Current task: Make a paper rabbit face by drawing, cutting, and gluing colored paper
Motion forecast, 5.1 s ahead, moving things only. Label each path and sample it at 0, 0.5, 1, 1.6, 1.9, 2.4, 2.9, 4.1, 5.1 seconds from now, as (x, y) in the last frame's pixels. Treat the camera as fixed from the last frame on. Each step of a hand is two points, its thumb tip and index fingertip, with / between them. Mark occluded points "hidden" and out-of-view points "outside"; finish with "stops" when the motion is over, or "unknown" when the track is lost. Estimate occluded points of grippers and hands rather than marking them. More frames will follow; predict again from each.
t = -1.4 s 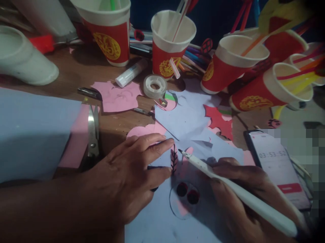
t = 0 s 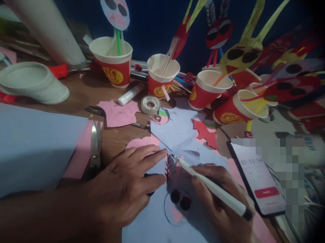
white marker pen with black end: (213, 188) (210, 189) (206, 188) (212, 193) (218, 189) (236, 187) (307, 224) (277, 209) (225, 181)
left hand: (146, 187)/(161, 185) (145, 187)/(160, 186) (145, 186)/(161, 185) (145, 187)/(160, 187) (144, 186)/(162, 185) (143, 187)/(167, 184) (143, 196)/(169, 194) (160, 184)/(181, 173) (164, 187)/(177, 179)
right hand: (196, 181)/(196, 174) (193, 182)/(192, 175) (188, 184)/(188, 172) (193, 184)/(193, 177) (201, 181)/(200, 174) (216, 180)/(220, 173) (271, 198)/(263, 181) (242, 189)/(242, 182) (206, 172)/(206, 171)

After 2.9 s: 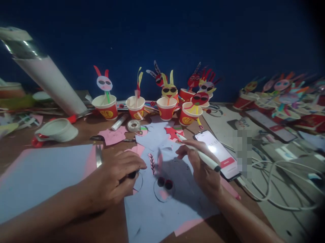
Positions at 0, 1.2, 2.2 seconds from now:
white marker pen with black end: (201, 155) (196, 156) (182, 157)
left hand: (133, 173)/(148, 169) (148, 174)/(161, 164) (151, 176)/(159, 169)
right hand: (190, 151)/(183, 144) (185, 155)/(180, 149) (173, 156)/(172, 155)

